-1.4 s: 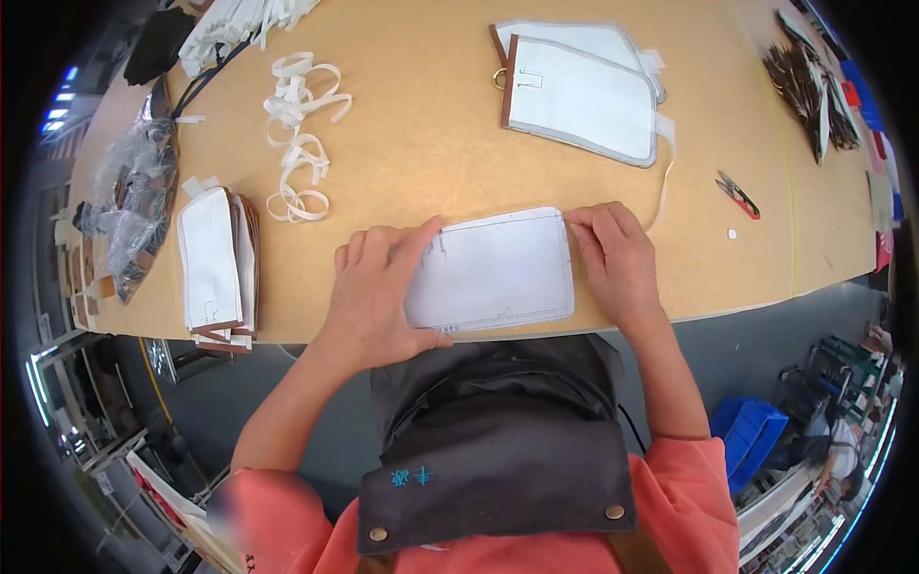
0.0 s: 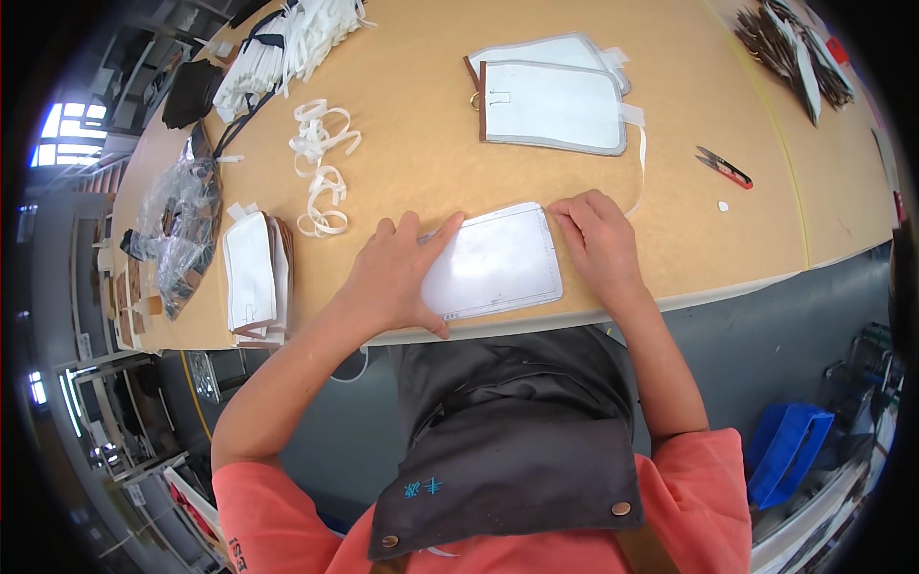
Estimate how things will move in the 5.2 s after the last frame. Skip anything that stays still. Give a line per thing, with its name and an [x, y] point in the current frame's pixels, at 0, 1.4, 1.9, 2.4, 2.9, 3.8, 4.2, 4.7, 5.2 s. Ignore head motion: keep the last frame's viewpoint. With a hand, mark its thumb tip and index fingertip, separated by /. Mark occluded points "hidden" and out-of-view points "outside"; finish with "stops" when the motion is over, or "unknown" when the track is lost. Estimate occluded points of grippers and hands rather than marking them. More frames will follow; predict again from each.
white printed panel block with pink back: [491, 263] [465, 241] [467, 241] [465, 238] [459, 238] [464, 222] [467, 220] stops
thin white tape strip: [633, 205] [546, 224] [549, 248] [541, 248] [540, 237] [504, 246] [491, 265] [495, 264] [483, 279]
left hand: [437, 333]/[455, 216] [432, 322]/[412, 215] [437, 324]/[409, 218] [441, 321]/[403, 222] [444, 315]/[395, 229] [463, 298]/[398, 224] [470, 301]/[401, 232] [468, 280]/[404, 234] [490, 265]/[408, 237]
right hand: [563, 219]/[560, 211] [562, 239]/[563, 234] [554, 252]/[559, 253] [546, 253]/[551, 253] [545, 246]/[554, 248] [505, 267]/[506, 261] [493, 286]/[489, 269] [496, 290]/[494, 282] [487, 293]/[489, 288]

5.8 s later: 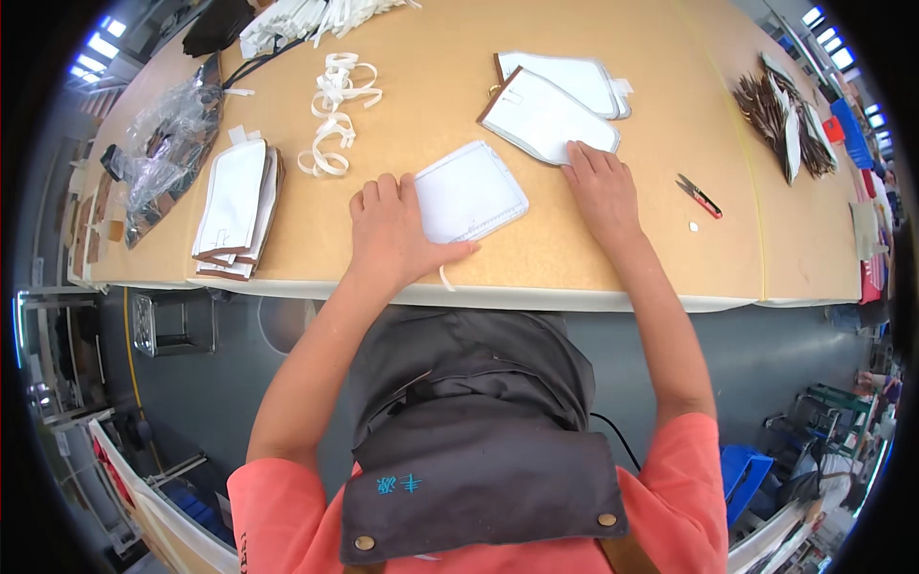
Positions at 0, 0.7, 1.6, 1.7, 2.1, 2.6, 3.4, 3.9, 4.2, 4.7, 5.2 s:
white printed panel block with pink back: [464, 195] [484, 194] [464, 206] [462, 205] [463, 205] [464, 201] [456, 201] stops
white panel with brown trim and gold ring: [549, 118] [557, 79] stops
thin white tape strip: [447, 278] [449, 268] [431, 259] [422, 249] [425, 249] [418, 245] [411, 245] [410, 242] [406, 241] hidden hidden
left hand: [460, 245]/[407, 183] [472, 241]/[437, 167] [417, 272]/[410, 266] [414, 262]/[406, 260] [413, 254]/[401, 254] [410, 250]/[398, 250] [405, 250]/[394, 249] [403, 249]/[392, 241] [400, 246]/[390, 231] [405, 258]/[390, 204] [416, 242]/[415, 149]
right hand: [571, 170]/[570, 149] [504, 237]/[483, 146] [493, 257]/[469, 173] [492, 255]/[467, 171] [491, 255]/[468, 171] [488, 255]/[468, 171] [447, 246]/[429, 177] [446, 245]/[428, 177] [447, 245]/[430, 177] [449, 246]/[427, 174] [444, 249]/[423, 162]

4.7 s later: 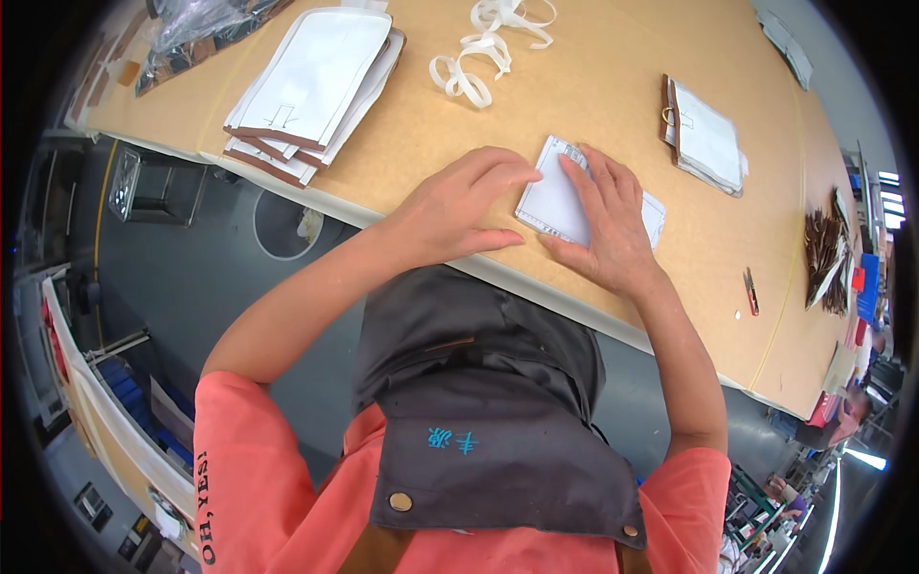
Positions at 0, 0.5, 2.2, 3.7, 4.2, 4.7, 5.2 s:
white printed panel block with pink back: [584, 198] [583, 201] [579, 206] [623, 276] [619, 297] [626, 287] [614, 292]
thin white tape strip: hidden hidden hidden [618, 312] [616, 334] [656, 312] [646, 313]
left hand: [513, 236]/[536, 177] [526, 220]/[574, 127] [515, 218]/[562, 135] [629, 304]/[601, 149] [633, 327]/[598, 164] [649, 302]/[601, 147] [670, 293]/[597, 151]
right hand: [552, 238]/[569, 158] [550, 241]/[579, 148] [583, 269]/[613, 177] [606, 343]/[628, 226] [600, 362]/[621, 246] [658, 331]/[599, 235] [643, 335]/[575, 258]

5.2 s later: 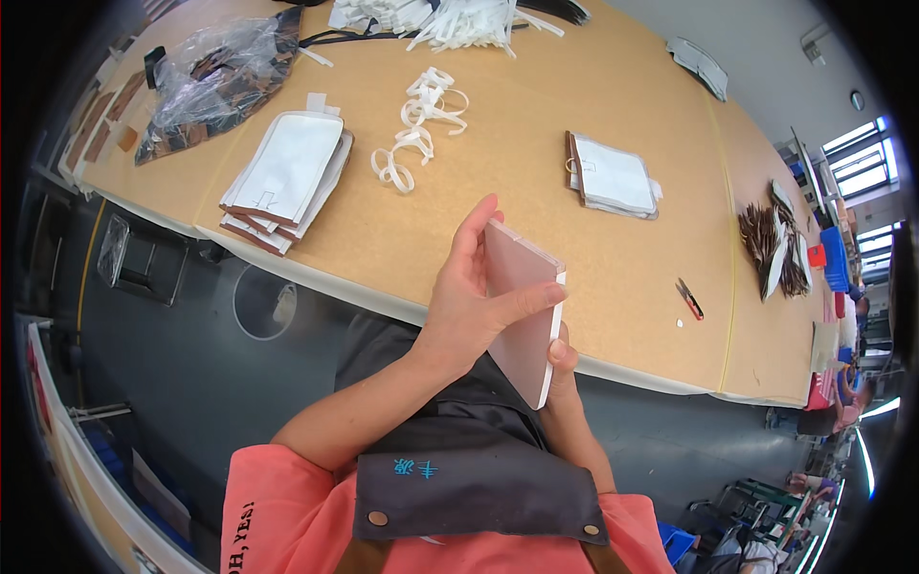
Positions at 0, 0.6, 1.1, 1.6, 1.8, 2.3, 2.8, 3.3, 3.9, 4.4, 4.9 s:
white printed panel block with pink back: [524, 310] [513, 310] [563, 307] [552, 314] [550, 311] [541, 317] [668, 307] [680, 320] [706, 330] [551, 264] [515, 286]
white panel with brown trim and gold ring: [613, 174] [613, 174] [613, 174] [613, 174] [613, 174] [613, 174] [613, 174] [615, 176] [550, 248] [496, 276] [490, 270]
thin white tape strip: [556, 321] [520, 328] hidden hidden hidden [579, 325] hidden hidden hidden hidden hidden
left hand: [557, 292]/[493, 204] [522, 310]/[486, 205] [539, 299]/[506, 212] [544, 304]/[515, 232] [549, 304]/[514, 231] [564, 314]/[496, 213] [472, 214]/[468, 176] [579, 178]/[564, 158] [517, 207]/[517, 199] [475, 266]/[485, 256] [451, 225]/[482, 249]
right hand: [555, 338]/[499, 297] [514, 348]/[510, 266] [628, 312]/[560, 260] [611, 329]/[547, 275] [598, 326]/[540, 280] [585, 342]/[524, 290] [713, 339]/[671, 268] [718, 348]/[688, 287] [726, 367]/[708, 296] [551, 315]/[553, 243] [517, 336]/[513, 268]

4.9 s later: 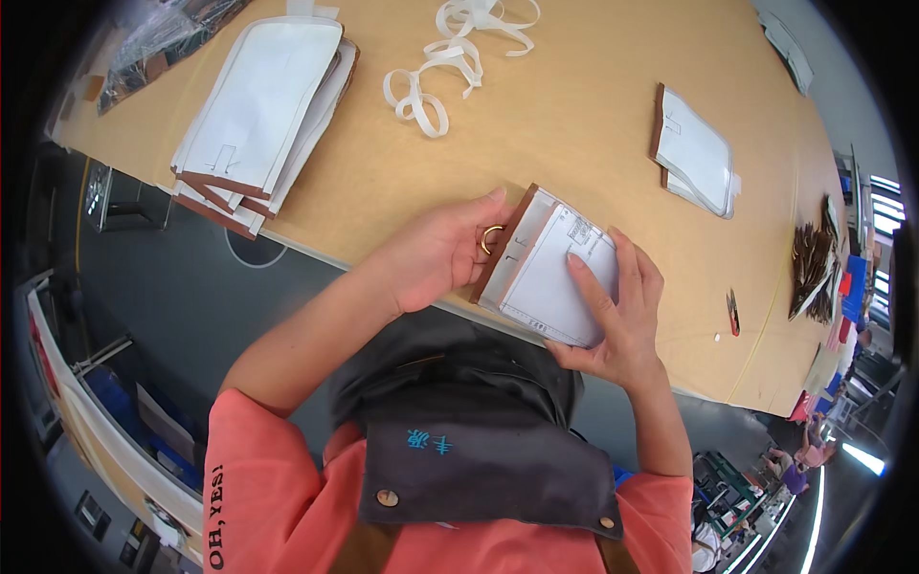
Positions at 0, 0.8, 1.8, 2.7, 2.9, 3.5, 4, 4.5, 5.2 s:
right hand: [555, 336]/[570, 261] [551, 329]/[564, 257] [550, 328]/[557, 255] stops

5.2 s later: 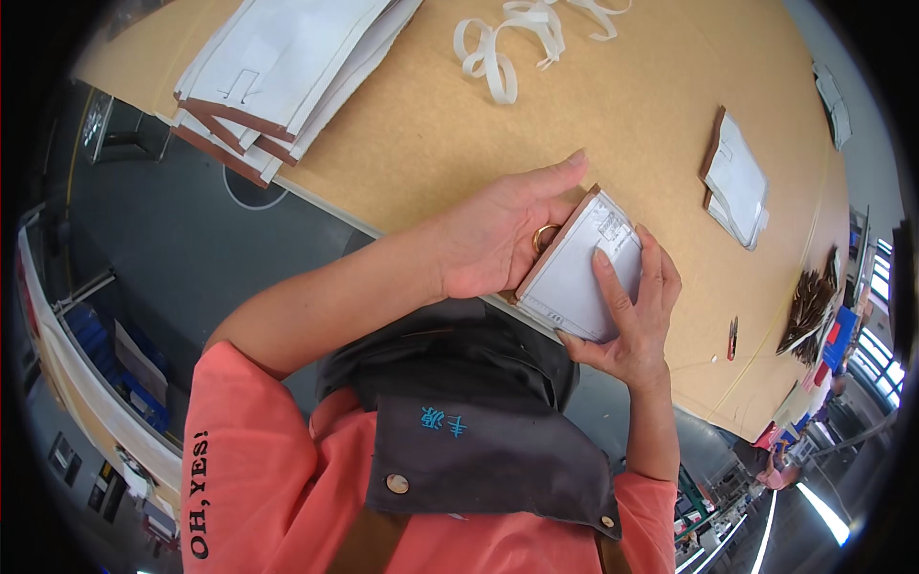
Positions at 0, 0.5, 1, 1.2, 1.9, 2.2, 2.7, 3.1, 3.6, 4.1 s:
white printed panel block with pink back: [584, 273] [581, 272] [583, 274] [585, 272] [584, 297] [581, 308] [579, 316] [577, 312] [575, 313] [576, 331]
white panel with brown trim and gold ring: [579, 268] [586, 266] [586, 269] [586, 269] [582, 306] [582, 321] [584, 330] [583, 326] [579, 323] [580, 335]
left hand: [574, 152]/[614, 235] [569, 149]/[606, 228] [570, 150]/[613, 228] [575, 151]/[616, 229] [584, 178]/[621, 262] [584, 190]/[618, 278] [569, 204]/[611, 284] [570, 203]/[609, 278] [576, 209]/[600, 276] [579, 289]/[599, 276]
right hand: [567, 323]/[593, 253] [566, 323]/[588, 258] [566, 325]/[590, 259] [566, 326]/[591, 259] [566, 345]/[594, 286] [562, 356]/[591, 300] [554, 362]/[584, 311] [555, 360]/[581, 309] [558, 362]/[581, 309] [551, 373]/[568, 322]

